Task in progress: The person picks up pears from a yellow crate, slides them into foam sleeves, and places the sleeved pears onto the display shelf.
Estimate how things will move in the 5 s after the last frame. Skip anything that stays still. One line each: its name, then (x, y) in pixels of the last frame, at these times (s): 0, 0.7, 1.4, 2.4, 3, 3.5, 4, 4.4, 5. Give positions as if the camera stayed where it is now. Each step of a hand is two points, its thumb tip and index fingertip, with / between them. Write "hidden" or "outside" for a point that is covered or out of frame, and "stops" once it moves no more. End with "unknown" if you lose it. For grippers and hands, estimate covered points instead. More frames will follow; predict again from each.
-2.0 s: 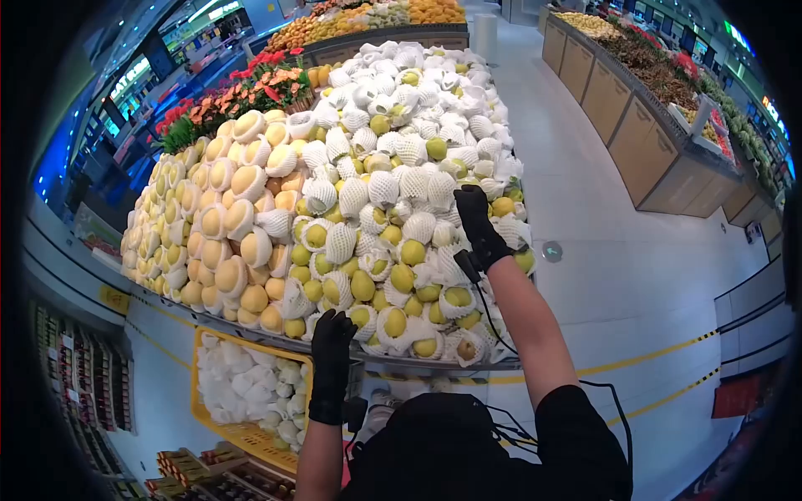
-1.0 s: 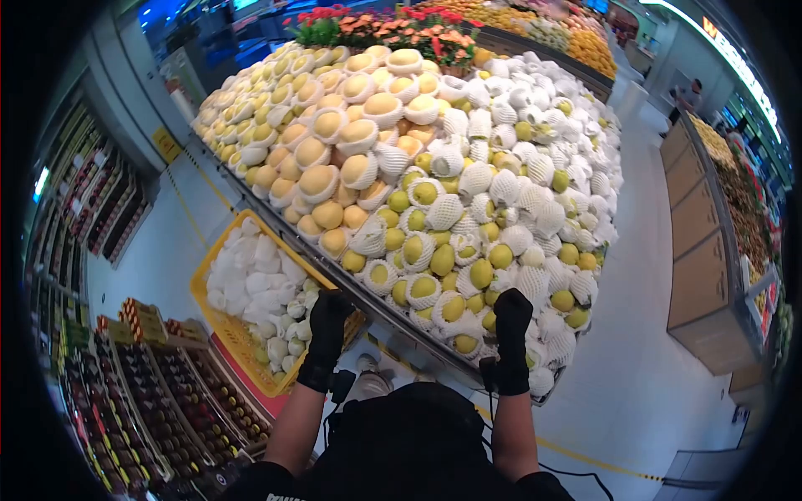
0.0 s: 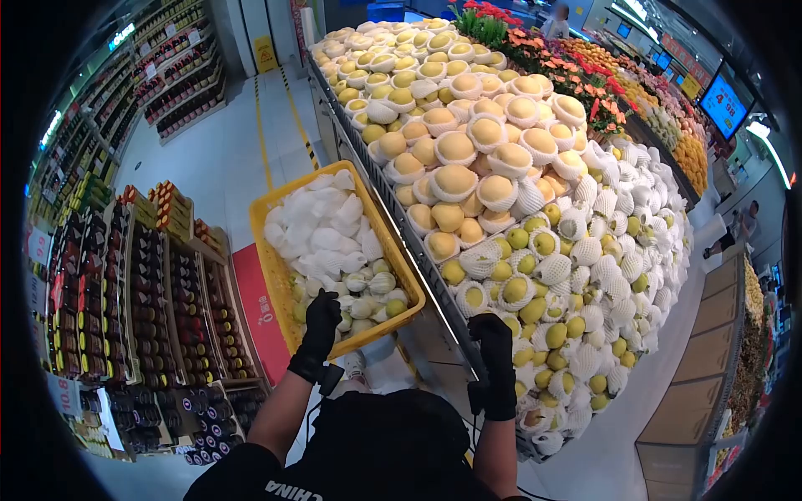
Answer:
green pear: hidden (381, 283) (381, 283) (381, 283) (376, 279) (379, 276) (373, 255) (363, 224) (374, 211)
white foam net sleeve: hidden hidden hidden (326, 254) (326, 254) (326, 254) (322, 245) (323, 226) (333, 211)
left hand: (322, 290)/(336, 295) (286, 278)/(290, 272) (284, 287)/(286, 282) (285, 283)/(289, 280) (294, 265)/(297, 259) (327, 267)/(319, 259) (298, 242)/(314, 239) (294, 222)/(305, 221) (311, 216)/(319, 214)
right hand: (478, 329)/(473, 324) (399, 322)/(400, 318) (371, 297)/(379, 275) (377, 278)/(377, 270) (362, 279)/(372, 270) (369, 267)/(372, 265) (363, 248)/(364, 240) (354, 209)/(356, 204) (352, 212)/(369, 192)

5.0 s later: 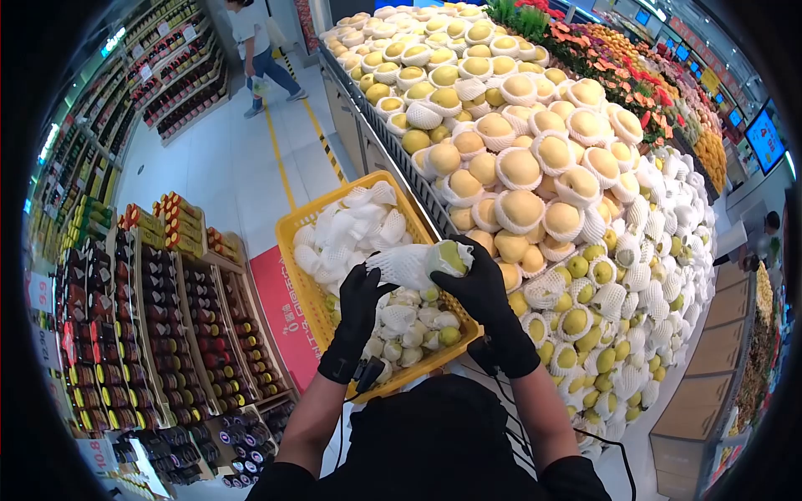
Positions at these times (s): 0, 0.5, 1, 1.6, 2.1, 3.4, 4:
green pear: (449, 259) (440, 267) (432, 276) (428, 280) stops
white foam net sleeve: (403, 266) (407, 270) (406, 278) (408, 279) (415, 277) (424, 277) (422, 283)
left hand: (375, 270)/(382, 265) (386, 275)/(395, 266) (394, 278)/(405, 267) (411, 284)/(413, 272) (387, 268)/(403, 267) (410, 290)/(415, 288) (400, 277)/(400, 260)
right hand: (436, 276)/(451, 245) (433, 282)/(446, 252) (429, 293)/(440, 261) (450, 277)/(447, 277) (455, 278)/(452, 277) (457, 280)/(455, 282) (457, 281)/(456, 286)

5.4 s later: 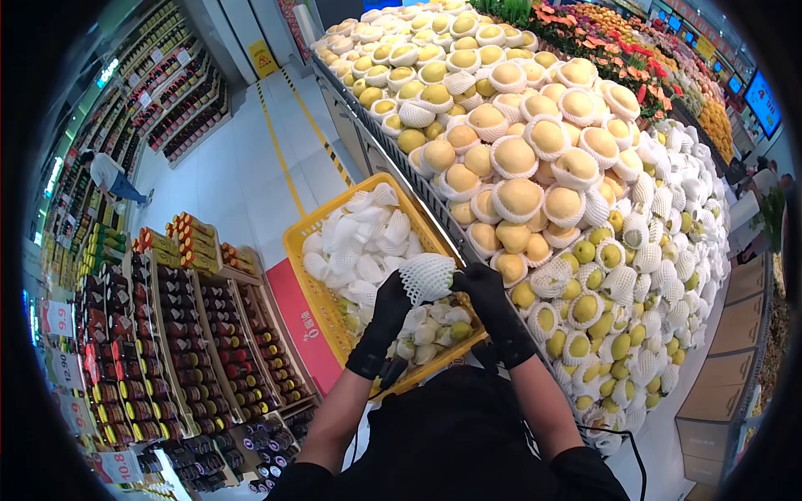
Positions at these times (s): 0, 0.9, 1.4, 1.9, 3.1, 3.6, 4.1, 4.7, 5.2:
green pear: (431, 277) (433, 294) (422, 309) (395, 327) (537, 351) (648, 380) (677, 373) (691, 387) (701, 379)
white foam net sleeve: (426, 277) (429, 294) (419, 309) (392, 327) (535, 352) (647, 382) (676, 374) (691, 387) (701, 379)
left hand: (423, 287)/(418, 266) (407, 273)/(418, 269) (408, 297)/(412, 286) (400, 310)/(416, 293) (515, 342)/(525, 322) (607, 352)/(602, 346) (639, 375)/(642, 350) (662, 370)/(656, 360) (644, 351)/(643, 341)
right hand: (455, 277)/(455, 280) (456, 290)/(454, 290) (449, 301)/(448, 300) (438, 309)/(439, 307) (510, 337)/(520, 314) (617, 360)/(616, 344) (647, 366)/(639, 353) (661, 379)/(653, 366) (674, 366)/(672, 352)

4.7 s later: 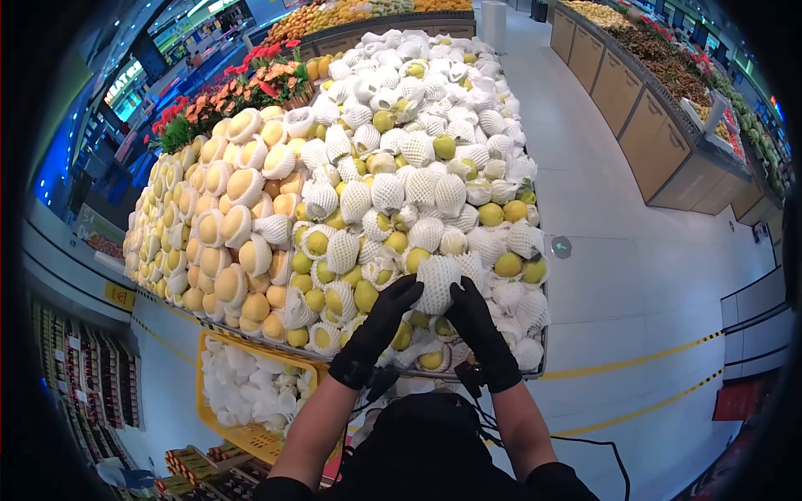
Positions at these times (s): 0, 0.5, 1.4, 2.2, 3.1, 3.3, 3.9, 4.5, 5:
green pear: (437, 283) (442, 262) (369, 150) (367, 146) (357, 143) stops
white foam net sleeve: (437, 283) (442, 262) (369, 150) (367, 146) (357, 143) stops
left hand: (420, 287)/(422, 276) (376, 295)/(379, 283) (338, 307)/(340, 295) (340, 314)/(345, 304) (296, 321)/(302, 315) (296, 317)/(302, 310) (276, 316)/(303, 308) (324, 311)/(337, 306) (257, 347)/(275, 343)
right hand: (451, 284)/(444, 275) (444, 261)/(442, 245) (364, 137)/(373, 138) (364, 158)/(379, 144) (356, 165)/(343, 139) (353, 154)/(360, 116) (454, 123)/(444, 123) (451, 195)/(445, 215) (365, 261)/(369, 268)

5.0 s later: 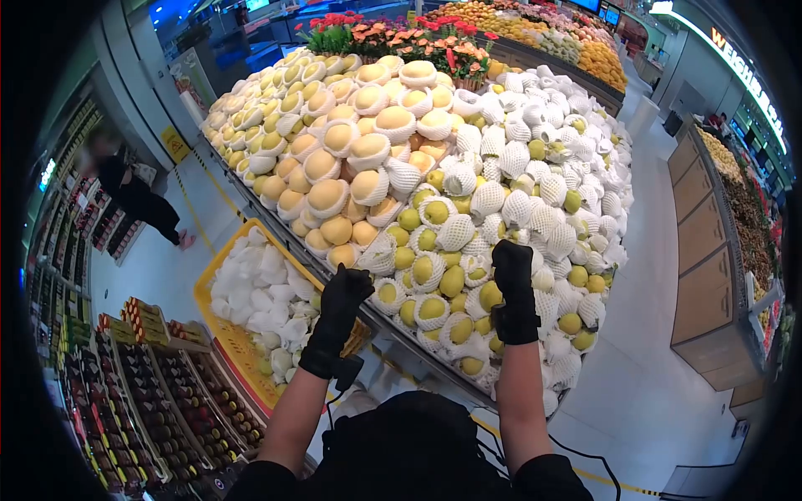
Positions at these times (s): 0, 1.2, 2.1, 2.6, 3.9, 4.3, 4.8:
green pear: hidden (329, 331) (329, 331) (332, 329) (260, 315) stops
white foam net sleeve: hidden (275, 324) (275, 324) (275, 324) (275, 324) (261, 304) (243, 300)
left hand: (338, 266)/(359, 273) (204, 316)/(212, 316) (226, 339)/(232, 338) (252, 337)/(257, 336) (271, 326)/(269, 319) (256, 319)/(253, 309) (244, 317)/(235, 297)
right hand: (497, 253)/(497, 260) (336, 318)/(336, 317) (328, 330)/(332, 324) (331, 334)/(331, 325) (258, 320)/(269, 307) (255, 323)/(265, 304) (261, 325)/(267, 299)

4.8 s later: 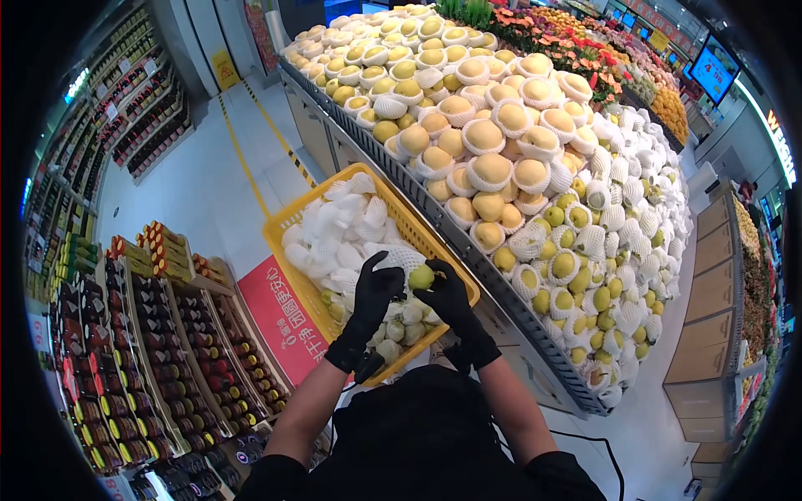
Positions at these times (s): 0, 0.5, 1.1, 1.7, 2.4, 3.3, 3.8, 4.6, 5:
green pear: (421, 277) (424, 269) (408, 270) (410, 276) (423, 285) (448, 291) (496, 293) (598, 311) (618, 306)
white foam net sleeve: (399, 262) (395, 263) (400, 268) (407, 275) (420, 284) (444, 289) (490, 292) (590, 310) (611, 306)
left hand: (399, 283)/(388, 255) (387, 269)/(381, 258) (394, 278)/(394, 268) (407, 298)/(398, 264) (394, 293)/(399, 275) (422, 281)/(437, 272) (488, 305)/(492, 279) (599, 325)/(598, 300) (611, 312)/(603, 288)
right hand: (416, 294)/(427, 264) (423, 287)/(435, 259) (421, 278)/(428, 266) (415, 287)/(424, 265) (432, 292)/(433, 273) (451, 301)/(455, 283) (496, 308)/(502, 285) (601, 314)/(596, 301) (618, 315)/(608, 305)

